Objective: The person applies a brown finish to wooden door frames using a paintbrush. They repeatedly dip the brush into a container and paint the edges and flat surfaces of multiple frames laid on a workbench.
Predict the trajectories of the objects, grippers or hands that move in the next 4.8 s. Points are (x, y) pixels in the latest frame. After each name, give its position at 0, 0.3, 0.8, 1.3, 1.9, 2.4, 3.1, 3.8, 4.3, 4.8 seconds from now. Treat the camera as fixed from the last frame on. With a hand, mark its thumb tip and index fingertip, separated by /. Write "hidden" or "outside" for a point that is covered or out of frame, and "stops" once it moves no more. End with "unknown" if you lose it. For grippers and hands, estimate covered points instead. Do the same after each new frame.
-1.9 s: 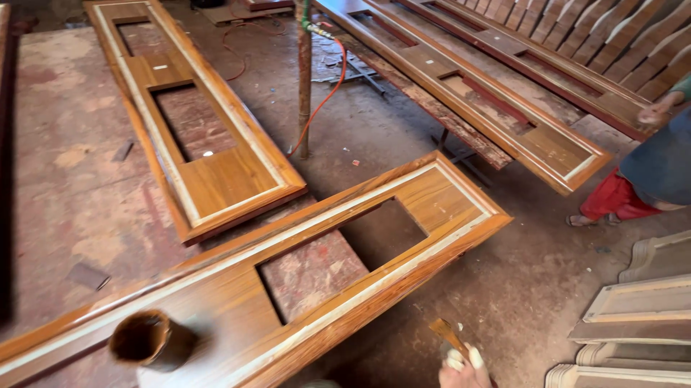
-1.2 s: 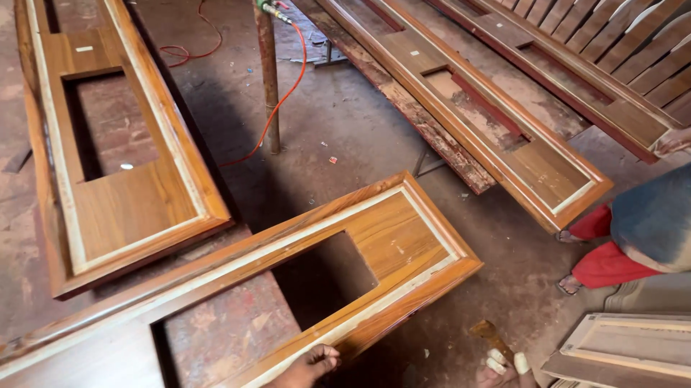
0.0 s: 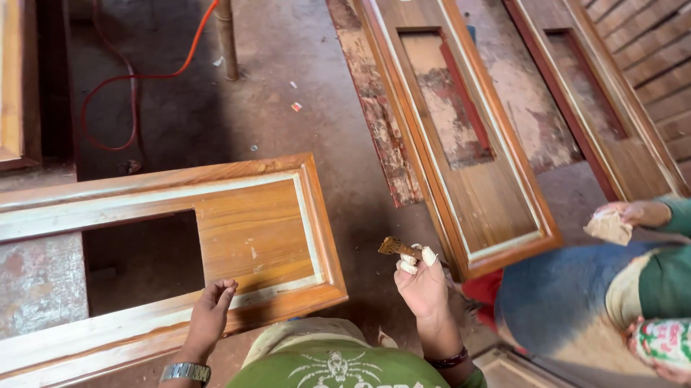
paintbrush with red-tipped wooden handle: (416, 254) (405, 213) (399, 150) (359, 142) (349, 120) (362, 206) (381, 255) (374, 238) (351, 156) (356, 160)
left hand: (230, 289)/(233, 285) (243, 311)/(242, 305) (273, 343)/(262, 340) (286, 345)/(277, 343) (289, 336)/(280, 336) (283, 355)/(273, 354) outside outside (277, 378)/(267, 376) (286, 369)/(276, 368)
right hand: (427, 249)/(418, 249) (416, 206)/(411, 211) (405, 142)/(398, 145) (349, 149)/(350, 148) (336, 126)/(339, 124) (350, 212)/(350, 203) (368, 270)/(369, 265) (360, 249)/(362, 242) (339, 160)/(343, 154) (342, 164)/(345, 158)

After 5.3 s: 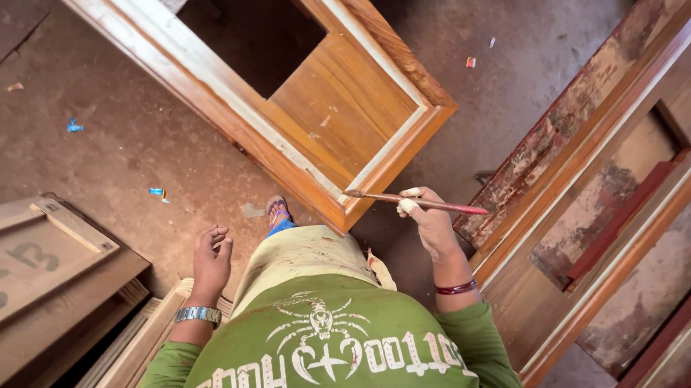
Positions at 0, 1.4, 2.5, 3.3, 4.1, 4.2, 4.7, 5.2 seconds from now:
paintbrush with red-tipped wooden handle: (417, 202) (274, 113) (357, 198) (369, 236) (389, 253) (384, 261) (290, 283) (192, 241)
left hand: (229, 240)/(226, 232) (166, 282)/(162, 276) (188, 267)/(185, 259) (202, 261)/(200, 254) (214, 297)/(209, 289) (222, 308)/(218, 301) (209, 325)/(205, 317) (134, 319)/(134, 309)
right hand: (404, 204)/(404, 197) (256, 128)/(260, 122) (343, 202)/(346, 194) (355, 238)/(356, 230) (372, 247)/(375, 244) (364, 254)/(364, 251) (279, 279)/(273, 269) (188, 238)/(181, 233)

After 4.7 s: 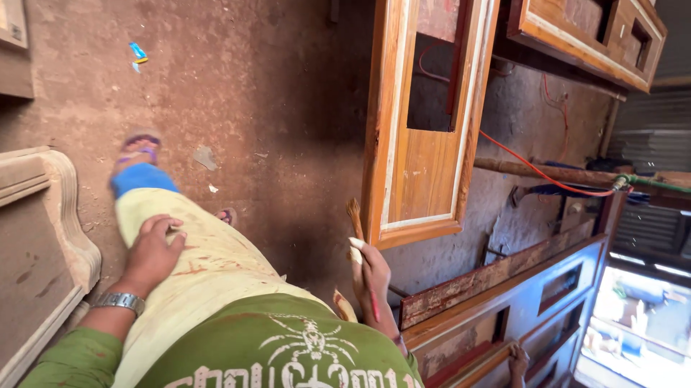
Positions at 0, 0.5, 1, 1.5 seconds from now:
paintbrush with red-tipped wooden handle: (365, 260) (325, 166) (336, 186) (334, 212)
left hand: (181, 235)/(177, 224) (108, 162)/(108, 150) (95, 148)/(94, 139) (93, 147)/(94, 138)
right hand: (355, 251)/(356, 239) (317, 160)/(321, 152) (333, 178)/(338, 170) (329, 208)/(335, 201)

